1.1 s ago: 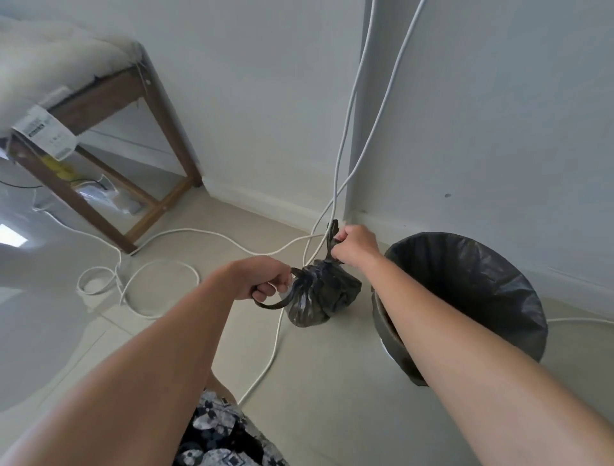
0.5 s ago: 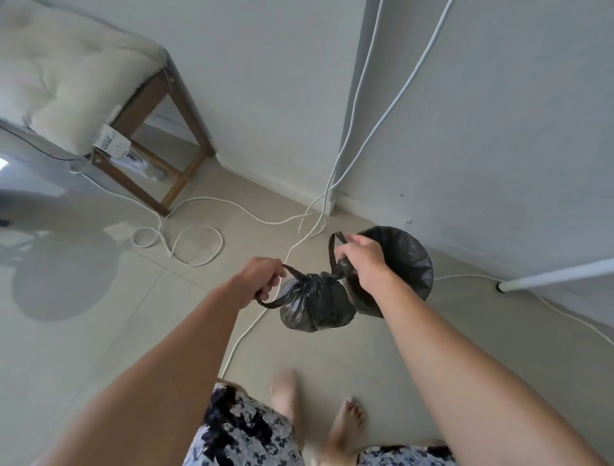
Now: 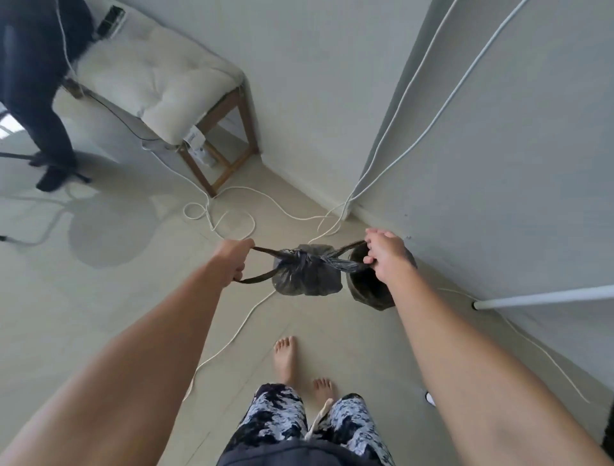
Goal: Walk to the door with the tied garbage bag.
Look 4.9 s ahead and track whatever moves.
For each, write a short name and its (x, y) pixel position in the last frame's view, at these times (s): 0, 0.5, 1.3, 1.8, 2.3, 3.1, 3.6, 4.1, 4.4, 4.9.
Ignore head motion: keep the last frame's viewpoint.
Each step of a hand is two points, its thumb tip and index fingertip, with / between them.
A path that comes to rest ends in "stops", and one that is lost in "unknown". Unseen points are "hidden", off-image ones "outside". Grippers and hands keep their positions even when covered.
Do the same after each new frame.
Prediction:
small tied black garbage bag: (307, 271) (209, 325) outside outside outside outside hidden hidden hidden outside
left hand: (252, 246)/(242, 250) (96, 339)/(83, 359) outside outside outside outside unknown
right hand: (371, 243)/(366, 235) (273, 233)/(264, 231) outside outside outside outside unknown

